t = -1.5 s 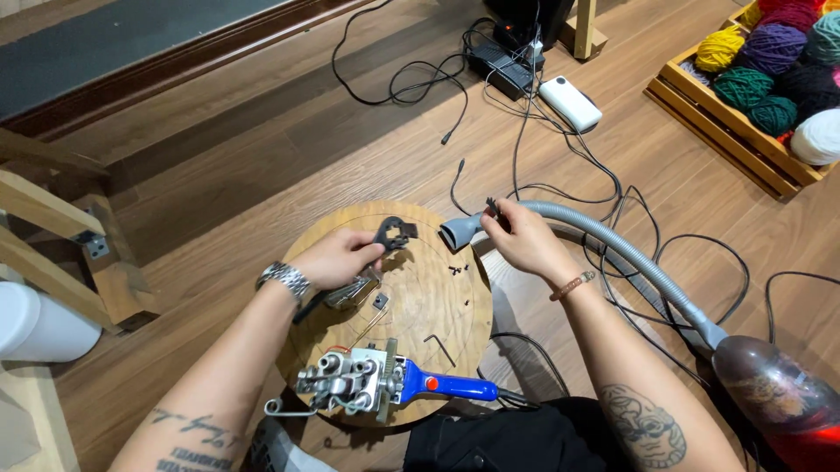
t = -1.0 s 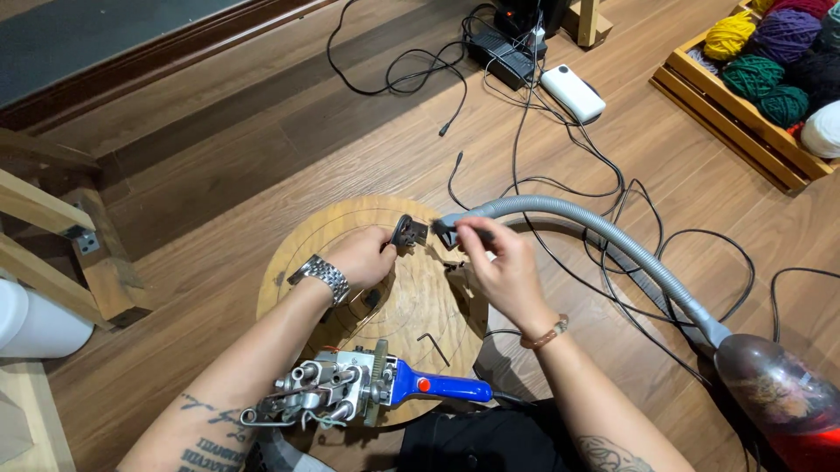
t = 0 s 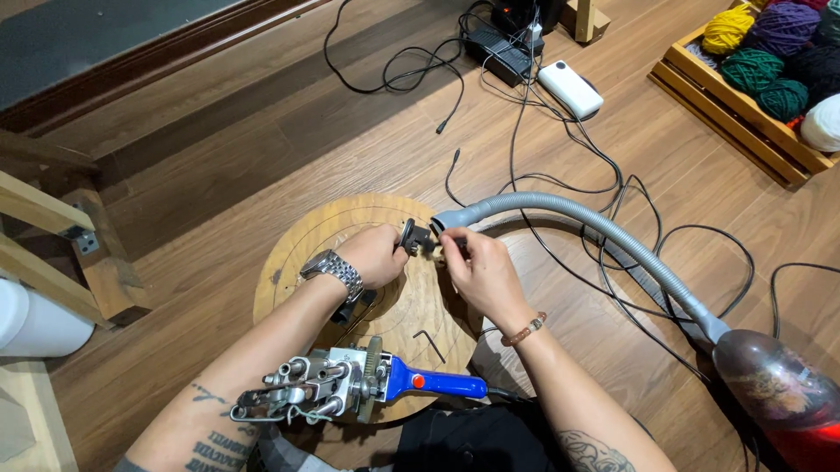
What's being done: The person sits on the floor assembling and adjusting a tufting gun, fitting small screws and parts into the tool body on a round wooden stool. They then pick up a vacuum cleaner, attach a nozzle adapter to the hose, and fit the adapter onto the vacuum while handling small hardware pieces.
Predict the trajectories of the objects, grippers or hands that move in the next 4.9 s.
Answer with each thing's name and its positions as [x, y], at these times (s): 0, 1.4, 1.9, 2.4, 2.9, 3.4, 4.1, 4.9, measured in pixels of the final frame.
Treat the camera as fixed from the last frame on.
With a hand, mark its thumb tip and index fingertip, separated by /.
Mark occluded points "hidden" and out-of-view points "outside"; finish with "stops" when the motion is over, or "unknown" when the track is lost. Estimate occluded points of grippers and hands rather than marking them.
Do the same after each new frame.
black handle with ring-shaped head: [387, 262] [389, 260] [385, 270] [384, 272] [383, 277] [382, 275] [380, 260] [328, 244]
small black cleaning brush: [453, 240] [453, 237] [446, 241] [452, 239] [457, 227] [451, 234] [496, 197] [461, 196]
red vacuum cleaner with grey hose: [617, 235] [617, 235] [617, 235] [617, 235] [617, 235] [617, 235] [618, 230] [549, 211]
left hand: [405, 254]/[395, 263] [401, 249]/[399, 273] [404, 242]/[402, 271] [402, 246]/[403, 278] [401, 253]/[400, 280] [403, 247]/[404, 277] [391, 225]/[395, 257] [332, 207]/[346, 235]
right hand: [446, 240]/[440, 235] [451, 236]/[442, 232] [446, 238]/[437, 232] [446, 234]/[441, 232] [454, 221]/[446, 228] [453, 227]/[446, 231] [492, 215]/[486, 179] [436, 177]/[414, 154]

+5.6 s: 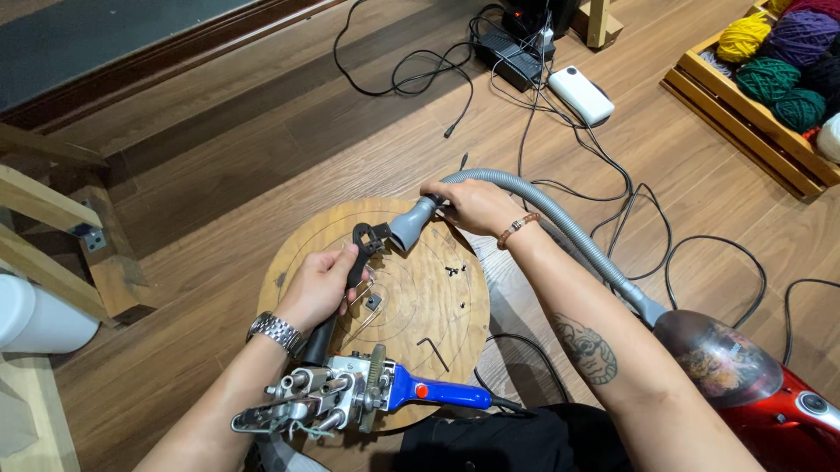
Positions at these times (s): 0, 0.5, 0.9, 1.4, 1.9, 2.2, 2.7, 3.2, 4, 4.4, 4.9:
black handle with ring-shaped head: [349, 278] [366, 287] [363, 286] [361, 274] [357, 273] [356, 273] [346, 276] [339, 274] [361, 246] [359, 240] [363, 228]
small black cleaning brush: [437, 199] [432, 207] [432, 204] [410, 240] [409, 237] [408, 234] [433, 222] [422, 209] [463, 196] [481, 185] [466, 182]
red vacuum cleaner with grey hose: [571, 229] [571, 226] [570, 226] [571, 228] [571, 228] [571, 228] [571, 228] [571, 228] [590, 222] stops
left hand: [354, 248]/[365, 279] [378, 258]/[381, 289] [375, 259]/[377, 288] [371, 256]/[374, 278] [368, 254]/[373, 278] [367, 257]/[372, 278] [357, 258]/[356, 286] [350, 249]/[358, 265] [384, 229]/[378, 227] [376, 233]/[361, 216] [367, 235]/[352, 195]
right hand: [444, 213]/[423, 189] [445, 224]/[420, 193] [427, 216]/[429, 225] [402, 237]/[395, 232] [403, 235]/[394, 234] [402, 233]/[394, 233] [426, 207]/[430, 227] [416, 223]/[409, 197] [433, 212]/[427, 210] [445, 217]/[441, 202] [419, 216]/[428, 201]

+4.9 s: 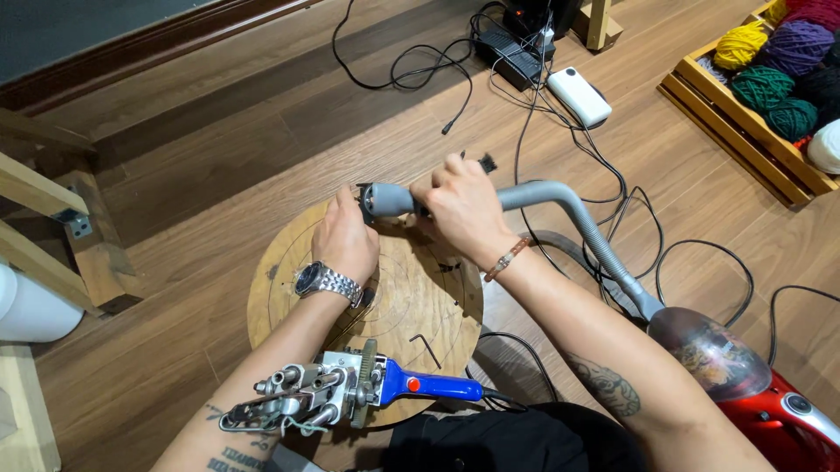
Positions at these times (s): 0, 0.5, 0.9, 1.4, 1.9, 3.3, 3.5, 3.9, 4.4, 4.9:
black handle with ring-shaped head: [357, 223] [360, 225] [353, 261] [343, 263] [328, 253] [327, 243] [340, 255] [345, 277] [345, 275] [348, 262]
small black cleaning brush: [462, 180] [464, 186] [479, 180] [481, 180] [477, 179] [484, 188] [474, 197] [458, 200] [442, 201] [441, 206]
left hand: [361, 230]/[347, 189] [363, 228]/[351, 203] [384, 240]/[363, 205] [372, 250]/[371, 204] [360, 235]/[368, 242] [361, 231]/[371, 225] [365, 245]/[365, 257] [363, 238]/[364, 272] [363, 245]/[366, 272] [365, 232]/[366, 262]
right hand: [415, 213]/[423, 198] [419, 215]/[428, 201] [438, 213]/[439, 195] [443, 212]/[442, 192] [435, 208]/[430, 183] [448, 222]/[446, 205] [446, 226]/[442, 210] [433, 228]/[417, 203] [435, 215]/[428, 196] [437, 196]/[425, 204]

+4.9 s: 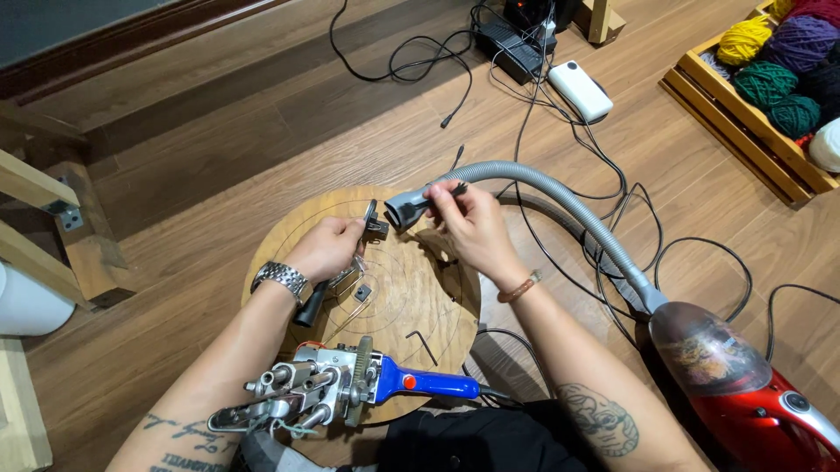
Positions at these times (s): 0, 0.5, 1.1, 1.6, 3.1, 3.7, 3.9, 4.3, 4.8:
small black cleaning brush: [440, 199] [412, 217] [408, 209] [404, 210] [403, 204] [398, 211] [389, 216] [388, 224] [395, 218]
left hand: [362, 225]/[362, 256] [361, 226]/[369, 243] [358, 227]/[368, 228] [349, 224]/[363, 223] [346, 225]/[362, 235] [350, 233]/[357, 255] stops
right hand: [436, 189]/[423, 196] [409, 206]/[401, 211] [409, 196]/[401, 206] [404, 197]/[396, 206] [392, 196]/[388, 203] [388, 208]/[383, 209] [384, 213]/[382, 217] stops

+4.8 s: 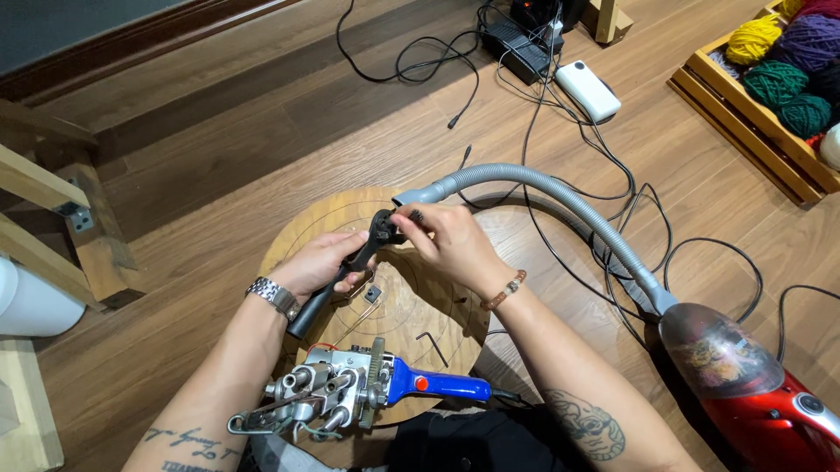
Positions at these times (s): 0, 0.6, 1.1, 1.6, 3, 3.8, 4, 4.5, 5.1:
black handle with ring-shaped head: [346, 267] [344, 264] [345, 262] [348, 261] [332, 253] [247, 341] [239, 375] [221, 386] [202, 354]
small black cleaning brush: [407, 220] [419, 214] [416, 231] [416, 228] [473, 185] hidden hidden hidden hidden
tufting gun with blue handle: [374, 379] [374, 379] [374, 379] [374, 379] [374, 379] [372, 382] [372, 384] [365, 386] [325, 367]
round wooden stool: [374, 305] [374, 305] [374, 305] [374, 305] [374, 305] [374, 305] [374, 305] [371, 308] [340, 292]
left hand: [369, 233]/[373, 257] [363, 232]/[368, 255] [361, 230]/[367, 250] [364, 230]/[373, 248] [336, 218]/[351, 232] [246, 293]/[270, 323] [263, 330]/[264, 334] [267, 354]/[250, 367] [238, 323]/[227, 334]
right hand: [400, 220]/[398, 224] [413, 213]/[408, 211] [410, 228]/[401, 222] [411, 225]/[401, 218] [474, 187]/[473, 161] [427, 424]/[443, 382] [414, 428]/[434, 383] [450, 443]/[462, 402] [402, 418]/[417, 384]

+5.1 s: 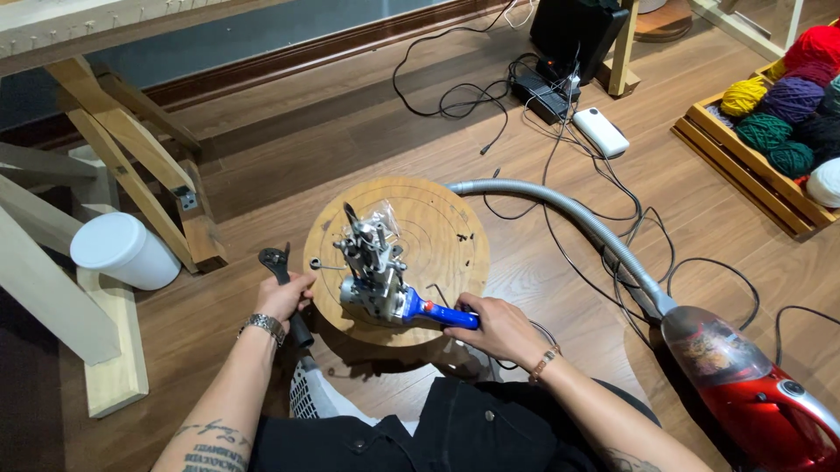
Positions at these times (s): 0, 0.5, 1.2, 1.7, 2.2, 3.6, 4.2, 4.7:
black handle with ring-shaped head: [287, 295] [235, 254] [152, 303] [345, 323] [371, 257] [428, 355] [484, 339] [493, 316]
small black cleaning brush: hidden hidden hidden [549, 213] [509, 184] [525, 260] [568, 246] [551, 251]
red vacuum cleaner with grey hose: [598, 228] [598, 228] [598, 228] [598, 228] [584, 212] [605, 230] [656, 224] [661, 218]
tufting gun with blue handle: [391, 296] [311, 252] [286, 249] stops
round wooden stool: [395, 260] [345, 231] [325, 225] stops
left hand: [316, 275]/[307, 283] [264, 239]/[255, 244] [178, 264]/[183, 271] [373, 327]/[358, 347] [400, 243]/[383, 268] [467, 354]/[437, 361] [511, 323]/[504, 342] [516, 302]/[512, 317]
right hand: [447, 338]/[459, 318] [370, 305]/[385, 288] [387, 277]/[418, 272] [539, 220]/[549, 219] [487, 191]/[479, 180] [519, 269]/[507, 261] [547, 267]/[534, 252] [532, 269]/[517, 257]

